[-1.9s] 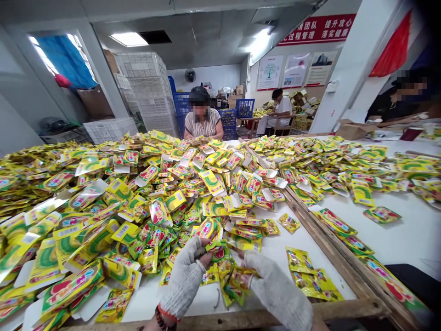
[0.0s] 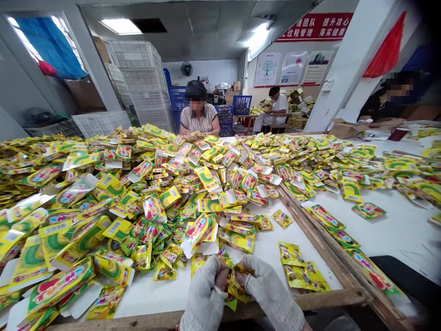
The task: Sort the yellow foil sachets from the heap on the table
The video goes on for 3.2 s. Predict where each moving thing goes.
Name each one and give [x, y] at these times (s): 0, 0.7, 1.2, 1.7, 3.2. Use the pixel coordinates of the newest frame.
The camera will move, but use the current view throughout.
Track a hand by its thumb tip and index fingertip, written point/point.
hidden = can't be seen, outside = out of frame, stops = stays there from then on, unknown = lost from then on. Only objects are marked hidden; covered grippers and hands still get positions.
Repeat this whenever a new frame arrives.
bunch of yellow foil sachets: [236, 280] [233, 273] [232, 272] [244, 275] [234, 226]
open yellow watermelon-print carton: [197, 232] [197, 232] [197, 232] [203, 226] [225, 244]
left hand: [227, 269]/[226, 273] [232, 267]/[226, 269] [232, 270]/[222, 269] [192, 230]/[210, 226] [216, 252]/[221, 224]
right hand: [236, 272]/[235, 270] [238, 267]/[236, 268] [234, 269]/[234, 258] [236, 264]/[237, 261] [239, 228]/[232, 226]

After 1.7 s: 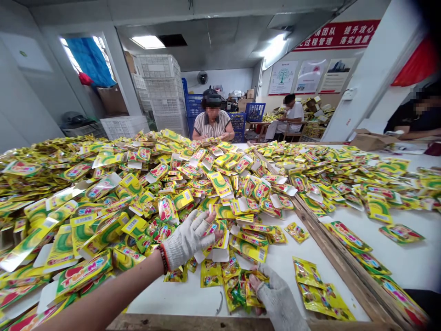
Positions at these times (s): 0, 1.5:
bunch of yellow foil sachets: [255, 287] [247, 235]
open yellow watermelon-print carton: [214, 231] [237, 251]
left hand: [203, 233]/[221, 232] [227, 258]/[234, 231]
right hand: [247, 274]/[248, 271] [253, 237]/[245, 234]

